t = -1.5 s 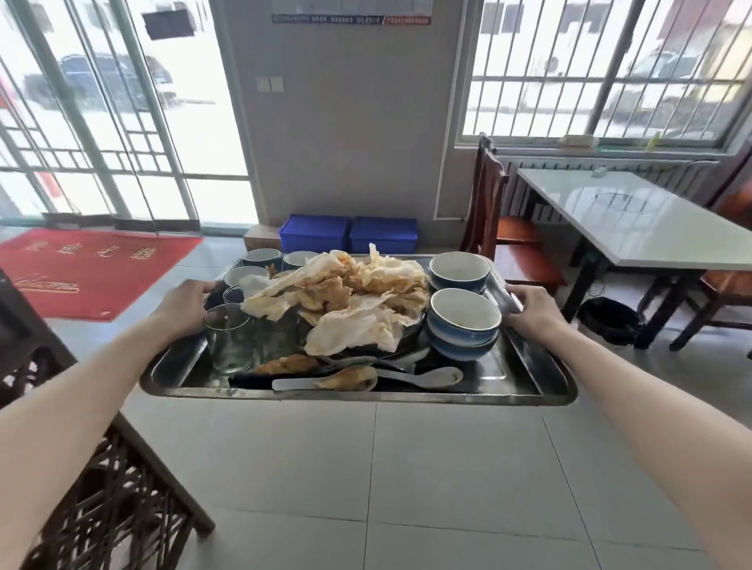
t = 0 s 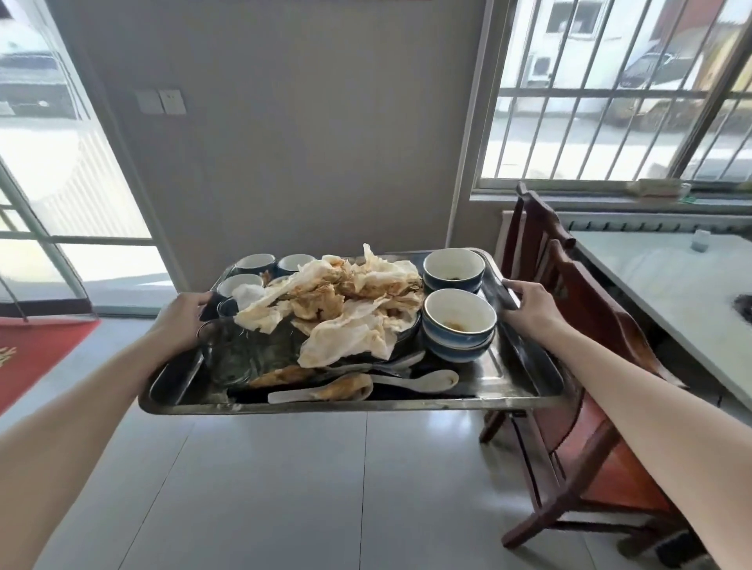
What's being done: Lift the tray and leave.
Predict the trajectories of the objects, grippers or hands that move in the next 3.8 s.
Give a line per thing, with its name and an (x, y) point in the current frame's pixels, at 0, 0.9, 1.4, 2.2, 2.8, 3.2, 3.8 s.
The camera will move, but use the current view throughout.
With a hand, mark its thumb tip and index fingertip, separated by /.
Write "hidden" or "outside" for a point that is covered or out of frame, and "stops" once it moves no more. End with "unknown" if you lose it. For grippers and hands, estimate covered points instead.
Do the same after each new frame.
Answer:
metal tray loaded with dirty dishes and napkins: (353, 326) (366, 216) (359, 216) (362, 279) (364, 310) (362, 317) (363, 316)
left hand: (238, 322)/(236, 311) (304, 210)/(304, 206) (306, 209)/(308, 202) (317, 270)/(320, 259) (321, 303)/(321, 291) (320, 308)/(321, 297) (321, 312)/(321, 300)
right hand: (496, 308)/(502, 284) (444, 210)/(446, 197) (418, 211)/(422, 201) (408, 278)/(413, 269) (406, 306)/(409, 296) (405, 314)/(408, 305) (404, 313)/(407, 303)

